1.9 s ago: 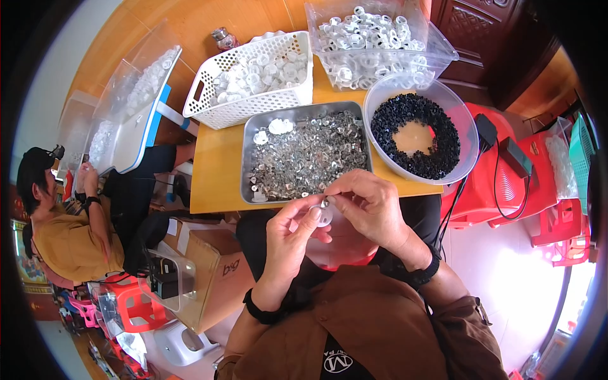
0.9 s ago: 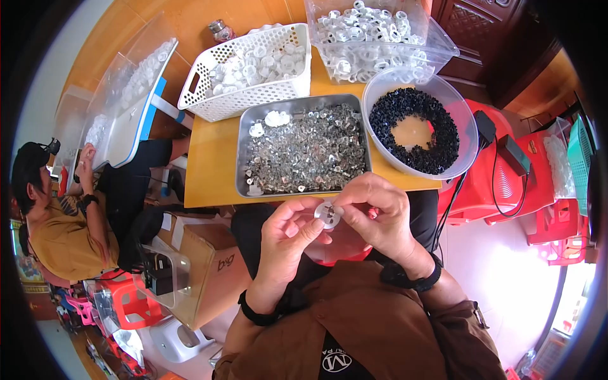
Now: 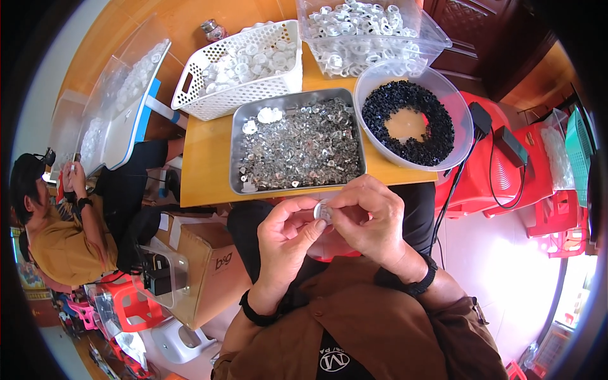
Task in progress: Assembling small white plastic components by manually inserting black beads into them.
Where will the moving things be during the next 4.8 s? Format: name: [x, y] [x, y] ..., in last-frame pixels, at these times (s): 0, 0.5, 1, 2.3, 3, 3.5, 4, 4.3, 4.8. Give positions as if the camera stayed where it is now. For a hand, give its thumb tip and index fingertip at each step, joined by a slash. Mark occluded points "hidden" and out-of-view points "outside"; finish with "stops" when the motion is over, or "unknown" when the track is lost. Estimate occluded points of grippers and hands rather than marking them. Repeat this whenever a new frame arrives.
white plastic disc: [323, 212] [327, 213] [324, 211] [314, 206] [317, 212] [324, 211] [318, 213] [311, 219] [310, 215]
left hand: [323, 222]/[318, 202] [326, 220]/[321, 200] [323, 217]/[317, 200] [308, 212]/[301, 202] [314, 215]/[307, 204] [319, 215]/[317, 205] [313, 215]/[311, 204] [308, 217]/[307, 207] [308, 214]/[306, 205]
right hand: [332, 209]/[335, 204] [339, 211]/[338, 204] [331, 218]/[333, 208] [332, 231]/[320, 205] [324, 217]/[328, 206] [330, 212]/[334, 205] [326, 219]/[329, 209] [428, 132]/[427, 130] [414, 138]/[410, 137]

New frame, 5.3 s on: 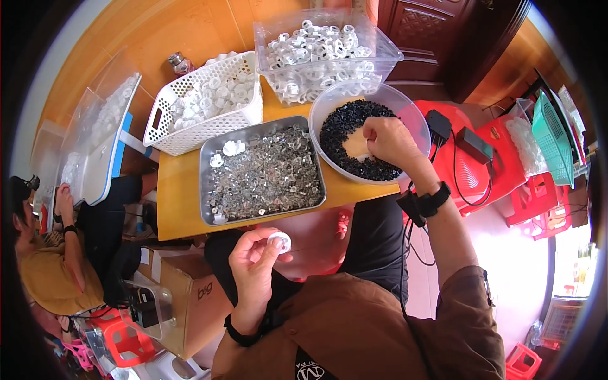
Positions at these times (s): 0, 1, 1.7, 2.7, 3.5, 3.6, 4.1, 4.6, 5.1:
white plastic disc: [279, 242] [301, 259] [300, 261] [296, 261] [297, 264] [296, 264] [300, 262] [298, 241] [298, 246]
left hand: [277, 241]/[276, 233] [302, 246]/[306, 237] [301, 247]/[303, 241] [294, 246]/[298, 239] [298, 251]/[299, 246] [298, 251]/[297, 246] [302, 252]/[300, 246] [295, 250]/[291, 228] [298, 254]/[291, 234]
right hand: [374, 144]/[371, 139] [314, 243]/[312, 239] [316, 239]/[310, 230] [310, 247]/[308, 239] [310, 247]/[307, 238] [311, 245]/[308, 236] [311, 241]/[310, 238] [318, 239]/[317, 232] [311, 241]/[312, 237]

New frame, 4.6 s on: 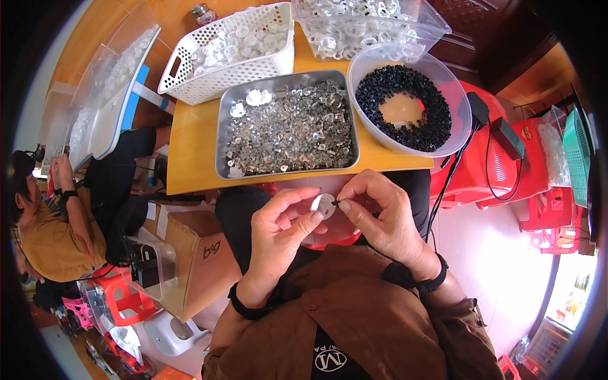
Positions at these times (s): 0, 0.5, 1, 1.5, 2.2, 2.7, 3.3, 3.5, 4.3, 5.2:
left hand: [320, 214]/[317, 189] [323, 219]/[317, 196] [328, 220]/[323, 200] [328, 215]/[320, 197] [324, 207]/[318, 193] [322, 208]/[316, 200] [320, 204]/[310, 197] [322, 209]/[311, 203] [317, 212]/[316, 195] [323, 221]/[327, 208]
right hand: [347, 205]/[347, 197] [339, 207]/[342, 202] [343, 206]/[338, 201] [338, 202]/[332, 197] [338, 197]/[341, 188] [336, 206]/[341, 198] [332, 201]/[336, 193] [333, 204]/[338, 192] [332, 205]/[336, 189] [346, 210]/[344, 201]

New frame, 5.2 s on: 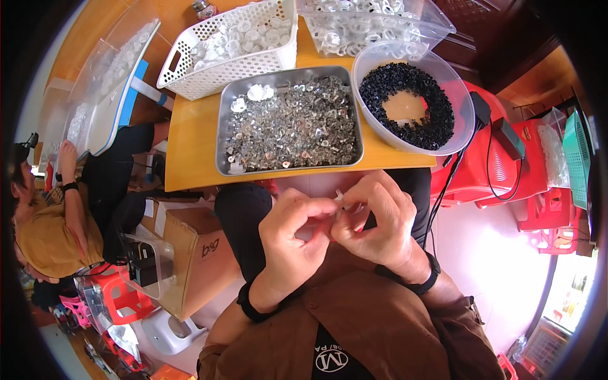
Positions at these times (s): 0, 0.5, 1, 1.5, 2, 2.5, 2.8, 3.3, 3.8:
white plastic disc: [340, 201] [329, 201] [313, 208] [321, 207] hidden hidden hidden hidden hidden
white plastic disc: hidden hidden hidden hidden [251, 92] [272, 93] [292, 110] [274, 189] [275, 194]
left hand: [328, 217]/[332, 205] [327, 210]/[321, 195] [306, 211]/[302, 200] [320, 203]/[315, 194] [302, 204]/[297, 190] [290, 207]/[288, 200] [286, 201]/[286, 194] [283, 192]/[289, 175] [273, 196]/[274, 181]
right hand: [351, 207]/[350, 197] [342, 209]/[343, 195] [320, 218]/[318, 209] [327, 208]/[330, 201] [368, 4]/outside [294, 94]/[279, 90] [307, 115]/[307, 102] [303, 204]/[290, 185] [329, 131]/[329, 132]

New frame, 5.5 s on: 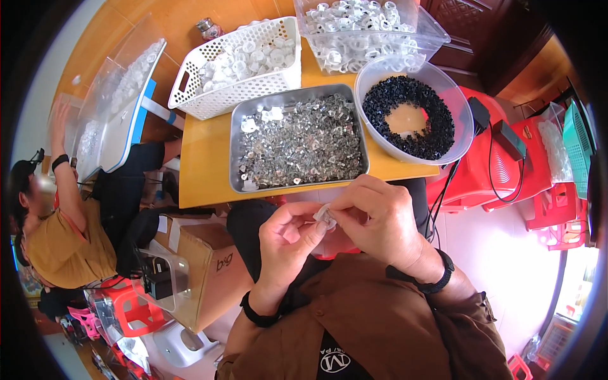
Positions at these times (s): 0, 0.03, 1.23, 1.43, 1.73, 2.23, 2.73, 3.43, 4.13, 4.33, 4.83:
white plastic disc: [325, 216] [325, 216] [327, 217] [326, 214] [324, 218] [322, 207] [326, 211] [331, 209] [331, 205] [323, 202] [320, 208]
left hand: [323, 222]/[322, 206] [324, 223]/[322, 206] [321, 223]/[321, 212] [321, 215]/[321, 200] [320, 223]/[323, 212] [313, 212]/[310, 203] [322, 216]/[319, 204] [318, 212]/[323, 199] [323, 213]/[327, 193] [309, 204]/[314, 190] [315, 206]/[318, 194]
right hand: [338, 213]/[342, 209] [338, 214]/[342, 209] [337, 219]/[348, 218] [339, 218]/[344, 216] [329, 223]/[345, 215] [327, 214]/[334, 203] [336, 213]/[335, 201] [336, 212]/[337, 196] [339, 226]/[339, 209] [341, 229]/[332, 207] [426, 126]/[426, 126]

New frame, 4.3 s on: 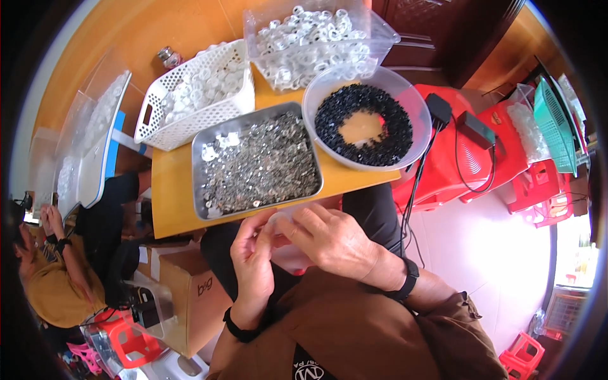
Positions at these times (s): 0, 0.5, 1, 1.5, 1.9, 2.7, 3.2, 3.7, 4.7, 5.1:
white plastic disc: [280, 221] [279, 227] [276, 231] [294, 234] [291, 246] [282, 248] [280, 248] [295, 243] [295, 235] [299, 238]
small black bead: hidden hidden hidden [327, 209] [310, 230] [305, 235] [305, 236] [310, 232] [298, 229] [300, 231]
left hand: [268, 224]/[273, 210] [275, 225]/[277, 213] [272, 229]/[274, 220] [299, 230]/[301, 222] [310, 237]/[308, 234] [301, 240]/[297, 234] [300, 241]/[296, 236] [299, 240]/[306, 231] [304, 246]/[291, 225] [309, 247]/[296, 227]
right hand: [303, 245]/[290, 225] [385, 130]/[386, 130] [375, 132]/[374, 130] [333, 213]/[334, 205] [321, 234]/[315, 229] [315, 235]/[312, 228] [316, 236]/[310, 229] [313, 239]/[312, 231] [314, 227]/[311, 223] [309, 239]/[313, 228]

